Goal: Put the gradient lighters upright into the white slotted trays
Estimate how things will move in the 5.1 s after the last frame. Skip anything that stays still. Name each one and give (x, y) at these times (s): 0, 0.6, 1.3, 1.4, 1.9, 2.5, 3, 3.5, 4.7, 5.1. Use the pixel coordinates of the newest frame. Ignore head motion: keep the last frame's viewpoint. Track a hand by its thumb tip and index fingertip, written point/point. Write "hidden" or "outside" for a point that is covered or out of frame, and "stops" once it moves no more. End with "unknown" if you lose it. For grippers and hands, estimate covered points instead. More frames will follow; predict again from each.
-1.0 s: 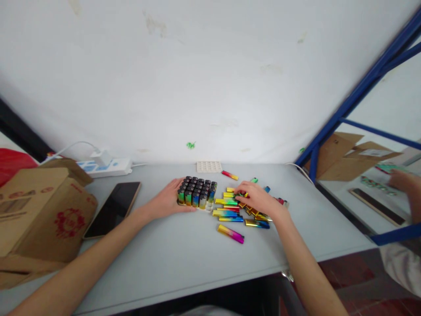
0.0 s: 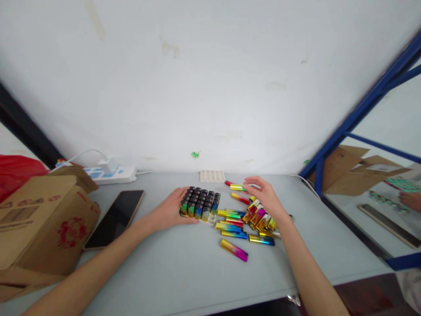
green-gold gradient lighter: (239, 187) (240, 186) (239, 193) (238, 194) (238, 194) (222, 212) (214, 209) stops
green-gold gradient lighter: (257, 196) (257, 196) (257, 196) (257, 196) (257, 196) (257, 196) (257, 196) (256, 194) (239, 194) (237, 194)
right hand: (244, 186)/(245, 183) (242, 177)/(240, 178) (231, 190)/(235, 203) (230, 191)/(234, 202) (229, 191)/(234, 203) (218, 204)/(228, 214) (210, 214)/(224, 219) (250, 189)/(257, 186) (230, 189)/(236, 203) (228, 193)/(226, 199)

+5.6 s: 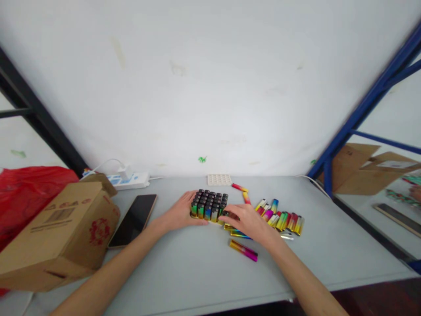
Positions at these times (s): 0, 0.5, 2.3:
white slotted tray: (219, 179) (219, 179) (217, 207)
green-gold gradient lighter: (222, 213) (235, 188) (235, 188)
right hand: (218, 218)/(222, 217) (229, 188)/(228, 191) (227, 215)/(225, 210)

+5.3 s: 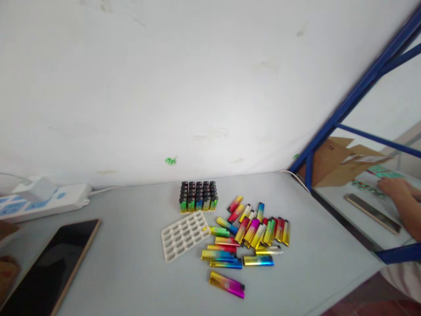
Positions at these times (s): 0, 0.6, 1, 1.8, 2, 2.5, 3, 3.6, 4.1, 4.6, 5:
white slotted tray: (185, 235) (185, 235) (185, 235) (194, 228) (190, 230) (190, 233) (194, 234) (186, 238) (187, 238) (187, 237) (193, 233)
silver-gold gradient lighter: (268, 251) (268, 251) (266, 249) (286, 216) (247, 191) (214, 208) (214, 204) (180, 224) (179, 220) (174, 222) (174, 220)

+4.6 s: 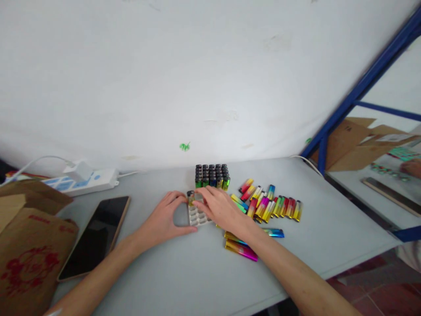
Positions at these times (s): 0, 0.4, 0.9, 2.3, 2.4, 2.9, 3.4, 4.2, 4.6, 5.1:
white slotted tray: (203, 213) (208, 210) (209, 209) (209, 208) (208, 208) (205, 211) (202, 213) (210, 207) stops
red-gold gradient lighter: (246, 186) (246, 186) (245, 182) (225, 193) (223, 190) (204, 204) (196, 200) (193, 198) stops
blue-gold gradient lighter: (240, 237) (240, 237) (240, 237) (240, 237) (240, 237) (240, 237) (240, 237) (240, 237) (249, 234) (220, 189)
right hand: (194, 202)/(196, 196) (246, 175)/(242, 173) (243, 184)/(239, 185) (220, 182)/(225, 199) (219, 178)/(220, 196) (198, 200)/(204, 199) (192, 205)/(195, 199) (253, 247)/(245, 237) (249, 230)/(244, 227) (220, 173)/(218, 180)

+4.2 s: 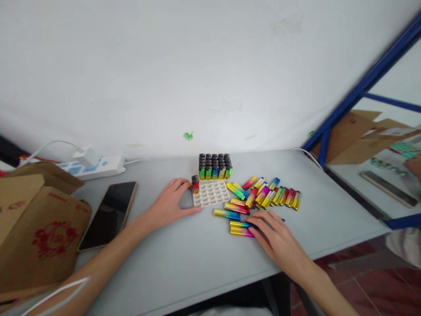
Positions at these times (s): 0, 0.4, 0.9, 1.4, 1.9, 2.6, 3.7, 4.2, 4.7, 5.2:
blue-gold gradient lighter: (240, 225) (249, 218) (222, 176) (225, 180) (223, 176) (202, 186) (196, 188) stops
silver-gold gradient lighter: hidden hidden hidden hidden hidden hidden (265, 190) (263, 189) (247, 172) (215, 174)
right hand: (252, 229)/(244, 221) (248, 214)/(244, 212) (223, 160)/(221, 168) (219, 167)/(225, 188) (220, 166)/(218, 183) (199, 188)/(201, 188) (259, 199)/(266, 182) (254, 197)/(258, 179) (249, 173)/(247, 157) (207, 172)/(209, 170)

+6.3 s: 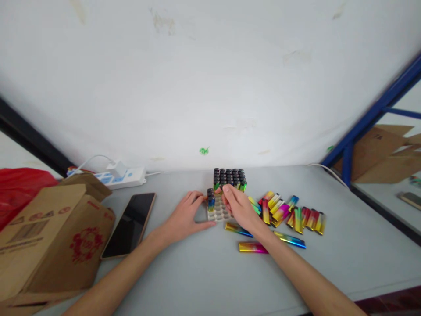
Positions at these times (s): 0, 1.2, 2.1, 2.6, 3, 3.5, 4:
white slotted tray: (220, 212) (215, 215) (225, 205) (227, 205) (227, 206) (228, 207) (222, 208)
silver-gold gradient lighter: (226, 192) (212, 208) stops
green-gold gradient lighter: (252, 205) (252, 205) (251, 200) (265, 182) (249, 186) (254, 193) (230, 209)
right hand: (222, 186)/(217, 198) (208, 210)/(215, 209) (254, 206)/(255, 205) (261, 174)/(262, 181) (241, 182)/(244, 195) (242, 189)/(250, 200) (225, 204)/(234, 214)

